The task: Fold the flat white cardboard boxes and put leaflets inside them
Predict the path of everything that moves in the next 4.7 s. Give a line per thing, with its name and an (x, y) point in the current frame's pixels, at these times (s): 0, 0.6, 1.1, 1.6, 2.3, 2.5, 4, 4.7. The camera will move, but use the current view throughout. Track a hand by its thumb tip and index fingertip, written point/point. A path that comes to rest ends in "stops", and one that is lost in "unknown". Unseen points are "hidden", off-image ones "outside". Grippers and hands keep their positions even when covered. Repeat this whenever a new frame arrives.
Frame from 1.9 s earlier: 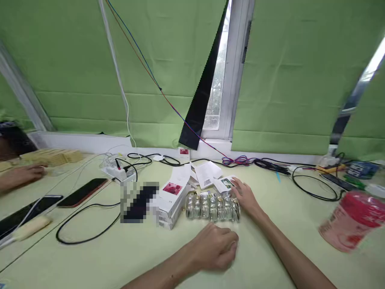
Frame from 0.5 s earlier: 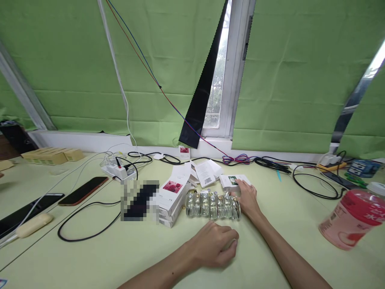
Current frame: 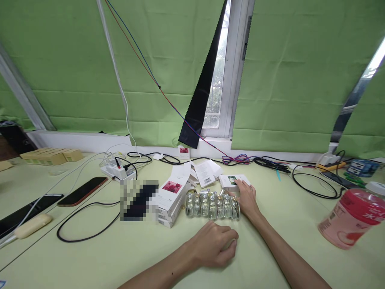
plain white folding cardboard box: (180, 173) (180, 173) (180, 173) (180, 173) (176, 174) (176, 173) (174, 173) (178, 164)
right hand: (231, 190)/(233, 181) (235, 187)/(234, 180) (228, 178)/(223, 180) (201, 186)/(190, 183) (197, 187)/(189, 182) (192, 189)/(188, 182) (174, 173)/(175, 170) (178, 163)/(179, 161)

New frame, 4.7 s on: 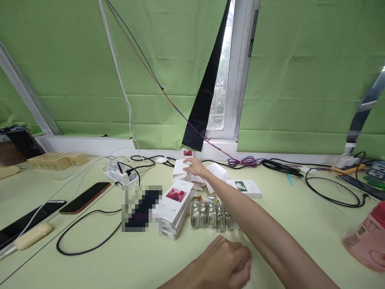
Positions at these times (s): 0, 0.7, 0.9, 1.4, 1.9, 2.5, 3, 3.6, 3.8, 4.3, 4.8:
plain white folding cardboard box: (182, 169) (222, 169) (231, 177) (232, 193) (217, 207) (227, 215) (228, 224) (231, 223) (232, 225) (240, 232) (234, 230)
left hand: (242, 265)/(242, 270) (244, 258)/(247, 264) (242, 258)/(247, 260) (212, 218)/(212, 208) (209, 212)/(201, 192) (218, 221)/(212, 201) (213, 222)/(209, 212) (211, 255)/(210, 213) (210, 241)/(211, 211) (229, 250)/(219, 209) (231, 252)/(221, 202)
right hand: (182, 167)/(183, 164) (226, 177)/(225, 167) (235, 190)/(238, 176) (238, 209)/(242, 198) (233, 224)/(242, 212) (238, 219)/(232, 208) (234, 224)/(238, 205) (233, 226)/(242, 206) (235, 223)/(240, 205) (241, 226)/(240, 206) (235, 230)/(230, 212)

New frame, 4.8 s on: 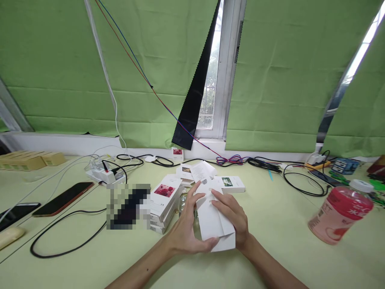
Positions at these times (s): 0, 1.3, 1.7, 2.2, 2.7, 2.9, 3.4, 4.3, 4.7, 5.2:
plain white folding cardboard box: (215, 215) (211, 215) (208, 210) (207, 206) (208, 207) (207, 208) (207, 207) stops
left hand: (215, 239)/(206, 195) (207, 231)/(194, 189) (194, 213)/(190, 184) (194, 212)/(193, 185) (197, 212)/(194, 186) (198, 212)/(195, 186) (200, 213)/(196, 187) (204, 215)/(198, 188) stops
right hand: (218, 218)/(213, 201) (223, 214)/(218, 194) (217, 225)/(215, 194) (212, 225)/(213, 195) (210, 222)/(212, 195) (210, 223)/(213, 195) (208, 225)/(212, 195) (207, 225)/(213, 193) (207, 226)/(212, 194) (208, 229)/(215, 188)

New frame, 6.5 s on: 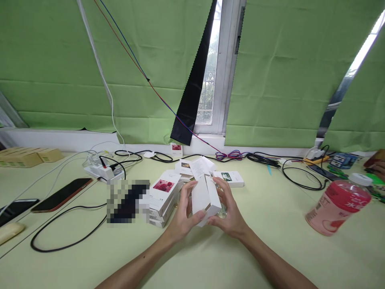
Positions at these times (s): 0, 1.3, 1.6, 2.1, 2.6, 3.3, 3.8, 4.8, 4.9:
left hand: (203, 211)/(197, 183) (201, 206)/(196, 181) (201, 205)/(196, 181) (203, 207)/(197, 182) (204, 209)/(197, 183) (204, 214)/(200, 183) (202, 216)/(197, 182) stops
right hand: (209, 221)/(213, 180) (206, 214)/(214, 178) (206, 214)/(214, 179) (204, 216)/(213, 179) (204, 218)/(214, 179) (207, 224)/(214, 178) (209, 224)/(217, 177) stops

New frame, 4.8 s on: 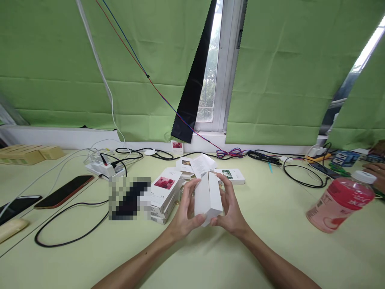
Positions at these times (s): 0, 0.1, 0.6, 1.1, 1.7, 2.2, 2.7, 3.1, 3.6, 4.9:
plain white folding cardboard box: (208, 197) (208, 197) (208, 197) (207, 195) (207, 195) (208, 195) (208, 194) (207, 194) (207, 193) (202, 188)
left hand: (204, 216)/(201, 181) (204, 215)/(201, 181) (205, 214)/(202, 182) (206, 211)/(201, 181) (207, 209)/(200, 181) (210, 211)/(199, 179) (212, 211)/(199, 179) (212, 213)/(199, 179) (211, 210)/(199, 178) (209, 206)/(202, 178)
right hand: (211, 223)/(216, 175) (212, 224)/(216, 175) (211, 222)/(215, 176) (212, 219)/(214, 175) (210, 217)/(212, 175) (210, 212)/(212, 174) (214, 206)/(212, 174) (213, 204)/(213, 175) (215, 200)/(212, 175) (215, 194)/(213, 174)

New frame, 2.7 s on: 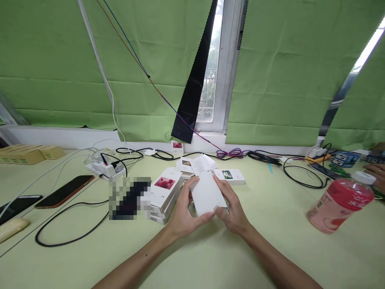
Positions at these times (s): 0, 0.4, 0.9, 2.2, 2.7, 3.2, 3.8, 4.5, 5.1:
plain white folding cardboard box: (208, 194) (208, 194) (207, 193) (203, 188) (203, 189) (203, 188) (206, 183) stops
left hand: (212, 211)/(199, 179) (212, 213)/(199, 179) (212, 210)/(200, 178) (209, 206)/(203, 178) (209, 204)/(205, 178) (209, 202)/(205, 179) (206, 199)/(203, 179) (206, 200)/(202, 179) (208, 202)/(205, 178)
right hand: (214, 206)/(213, 175) (213, 204)/(213, 175) (215, 200)/(212, 175) (215, 194)/(213, 174) (213, 193)/(212, 178) (213, 192)/(210, 182) (214, 191)/(213, 183) (215, 189)/(214, 182) (214, 192)/(212, 184)

